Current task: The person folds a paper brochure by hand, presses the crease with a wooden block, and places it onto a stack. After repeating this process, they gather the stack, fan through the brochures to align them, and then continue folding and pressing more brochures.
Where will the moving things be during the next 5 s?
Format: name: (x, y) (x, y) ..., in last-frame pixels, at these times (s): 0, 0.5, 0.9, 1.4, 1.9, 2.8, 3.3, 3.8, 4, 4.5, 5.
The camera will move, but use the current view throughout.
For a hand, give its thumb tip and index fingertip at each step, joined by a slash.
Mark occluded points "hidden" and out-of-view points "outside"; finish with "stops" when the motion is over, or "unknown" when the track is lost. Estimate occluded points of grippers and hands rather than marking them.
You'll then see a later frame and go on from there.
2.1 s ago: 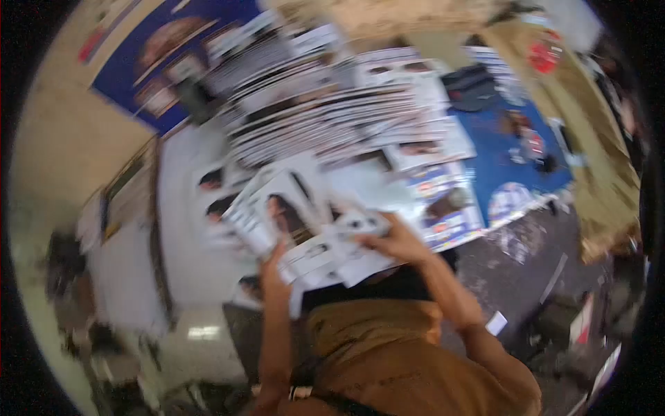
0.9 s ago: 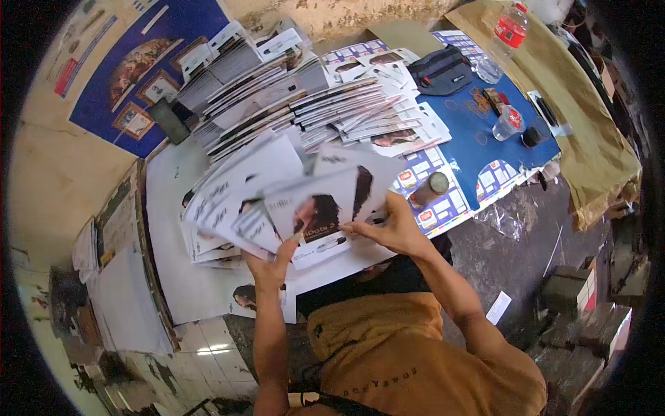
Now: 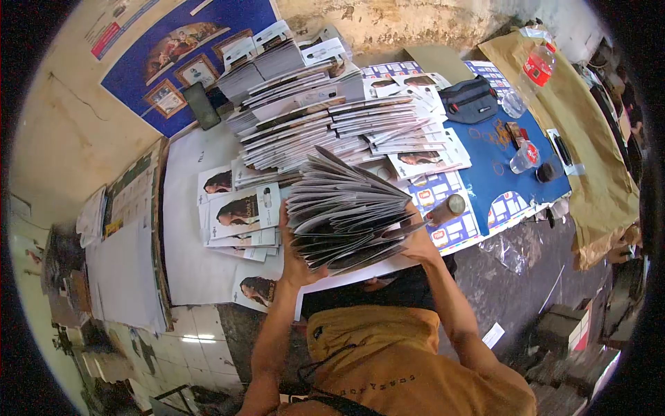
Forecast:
stack of folded brochures: (346, 213) (349, 207) (350, 202) (351, 197) (350, 199) (345, 202) (327, 211) (331, 218) (333, 219) (342, 220) (337, 225)
left hand: (338, 262)/(301, 216) (348, 259)/(304, 229) (344, 257)/(314, 230) (340, 253)/(317, 235) (344, 257)/(327, 235) (332, 242)/(324, 227) (311, 231)/(303, 214) (313, 220)/(310, 206) (313, 215)/(310, 203) (310, 217)/(308, 213) (296, 222)/(307, 214)
right hand: (380, 247)/(385, 194) (370, 248)/(385, 194) (373, 255)/(386, 194) (391, 218)/(388, 186) (391, 217)/(384, 190) (371, 192)/(372, 189) (340, 198)/(341, 192) (360, 199)/(386, 167) (372, 207)/(377, 202) (386, 195)/(391, 195) (359, 212)/(360, 208)

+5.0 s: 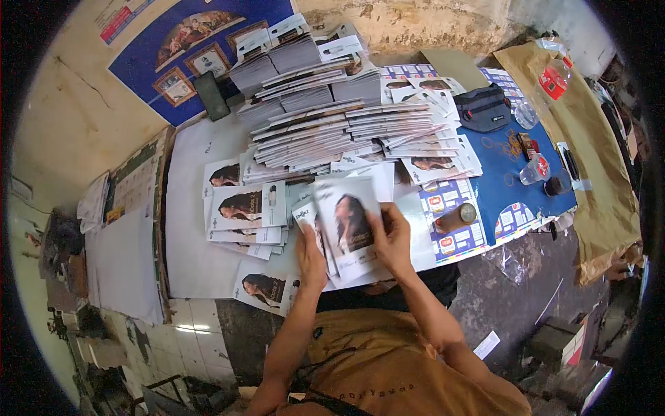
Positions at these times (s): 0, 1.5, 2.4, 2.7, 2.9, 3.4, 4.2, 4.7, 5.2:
stack of folded brochures: (346, 227) (347, 223) (360, 228) (365, 221) (374, 237) (255, 295) (382, 210) hidden hidden
left hand: (304, 222)/(316, 213) (337, 229)/(293, 218) (363, 254)/(359, 243) (378, 281)/(341, 224) (374, 275)/(340, 222) (261, 307)/(267, 299) (351, 208)/(340, 190) unknown
right hand: (370, 215)/(371, 211) (365, 214)/(391, 190) (399, 248)/(395, 202) (384, 246)/(387, 210) (384, 246)/(390, 222) (270, 297)/(277, 273) (334, 255)/(347, 192) unknown

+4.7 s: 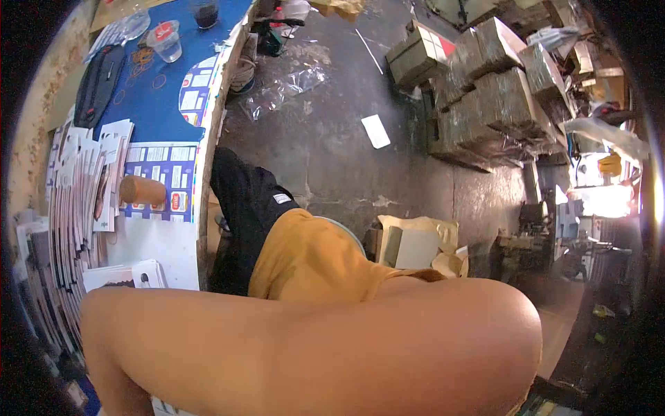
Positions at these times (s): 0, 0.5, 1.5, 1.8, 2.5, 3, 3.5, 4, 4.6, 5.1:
stack of folded brochures: hidden hidden (149, 321) (135, 324) (144, 300) (118, 307) (127, 300) (113, 294) (109, 305) (117, 296)

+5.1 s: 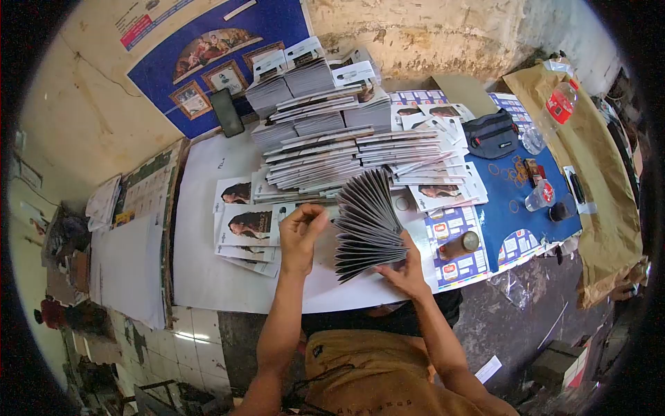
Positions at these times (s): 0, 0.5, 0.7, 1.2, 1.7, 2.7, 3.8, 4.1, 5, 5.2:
left hand: (326, 216)/(325, 212) (328, 217)/(327, 215) (323, 215)/(323, 215) (322, 217)/(322, 216) (286, 208)/(288, 214) (299, 216)/(296, 210) (317, 233)/(318, 225) (285, 220)/(286, 214) (328, 318)/(309, 286) (349, 286)/(323, 269)

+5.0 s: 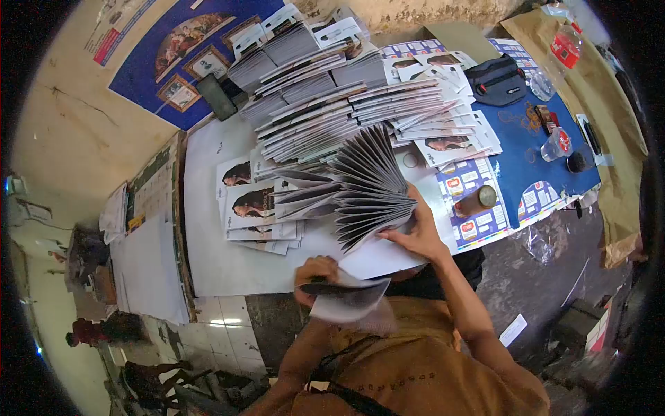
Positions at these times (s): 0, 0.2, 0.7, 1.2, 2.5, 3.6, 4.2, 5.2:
stack of folded brochures: (371, 187) (371, 190) (368, 188) (370, 186) (363, 209) (380, 225) (384, 223) (380, 218)
left hand: (338, 294)/(315, 262) (361, 256)/(331, 240) (293, 212)/(262, 183) (234, 271)/(243, 277) (374, 259)/(362, 221) (385, 250)/(357, 212) (386, 255)/(365, 221) (374, 249)/(357, 185)
right hand: (380, 237)/(394, 180) (395, 235)/(398, 180) (378, 242)/(390, 186) (381, 236)/(392, 182) (387, 239)/(389, 198) (398, 250)/(398, 203) (399, 254)/(408, 215) (377, 248)/(393, 174)

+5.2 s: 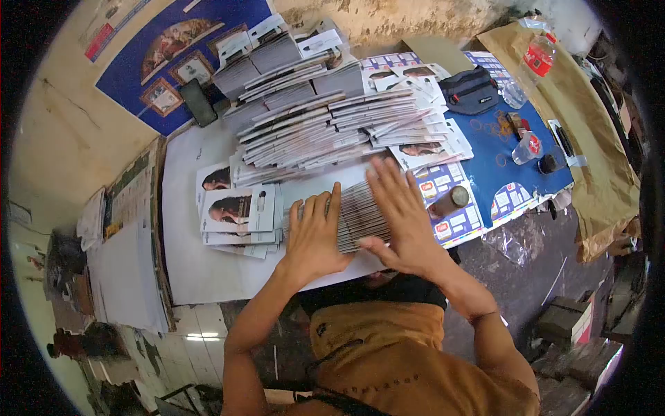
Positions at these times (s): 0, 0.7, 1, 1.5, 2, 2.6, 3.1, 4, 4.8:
stack of folded brochures: (359, 216) (343, 227) (347, 227) (351, 220) (350, 215) (343, 217) (357, 227) (359, 224) (365, 212)
left hand: (353, 249)/(335, 187) (357, 245)/(347, 228) (353, 261)/(348, 238) (355, 252)/(343, 228) (340, 239)/(332, 211) (339, 215)/(330, 205) (368, 189)/(343, 161) (357, 212)/(329, 187) (352, 229)/(342, 206)
right hand: (357, 243)/(371, 174) (380, 242)/(376, 207) (369, 251)/(380, 200) (371, 244)/(380, 207) (386, 247)/(421, 194) (363, 245)/(367, 222) (376, 233)/(378, 228) (377, 235)/(381, 230) (382, 234)/(384, 215)

